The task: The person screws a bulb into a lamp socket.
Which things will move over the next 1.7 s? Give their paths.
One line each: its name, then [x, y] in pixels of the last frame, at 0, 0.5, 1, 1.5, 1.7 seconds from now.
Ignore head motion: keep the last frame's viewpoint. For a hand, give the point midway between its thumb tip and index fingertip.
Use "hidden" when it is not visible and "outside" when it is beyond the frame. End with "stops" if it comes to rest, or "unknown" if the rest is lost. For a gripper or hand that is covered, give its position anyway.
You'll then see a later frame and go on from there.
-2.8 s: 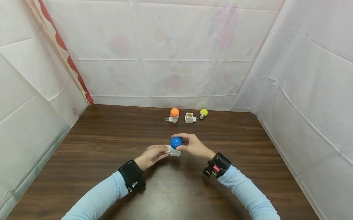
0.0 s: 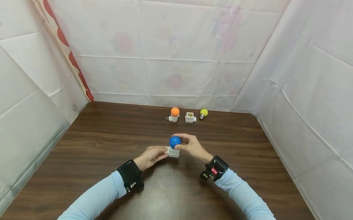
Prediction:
blue light bulb: [175, 142] [174, 144] [172, 147] [174, 142] [169, 134]
white plug-in lamp socket: [174, 153] [172, 153] [172, 156] [173, 150] [169, 142]
left hand: [162, 149] [161, 148] [163, 156] [163, 148] [159, 142]
right hand: [168, 141] [170, 147] [169, 152] [170, 147] [166, 139]

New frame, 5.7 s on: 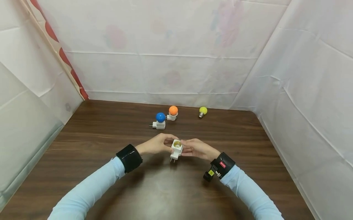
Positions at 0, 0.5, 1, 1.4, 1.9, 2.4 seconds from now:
white plug-in lamp socket: [176, 147] [178, 144] [177, 140] [176, 144] [177, 145] [177, 150]
left hand: [172, 147] [171, 143] [165, 141] [164, 143] [166, 145] [165, 149]
right hand: [175, 145] [175, 144] [175, 141] [173, 145] [178, 145] [204, 112]

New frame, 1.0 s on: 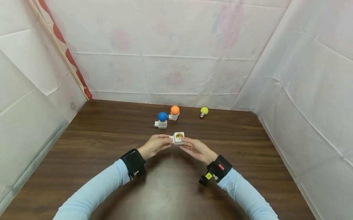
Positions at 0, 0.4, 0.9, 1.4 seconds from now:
white plug-in lamp socket: [179, 139] [178, 142] [178, 144] [178, 148]
left hand: [167, 139] [166, 142] [167, 143] [167, 148]
right hand: [176, 139] [175, 143] [179, 143] [205, 112]

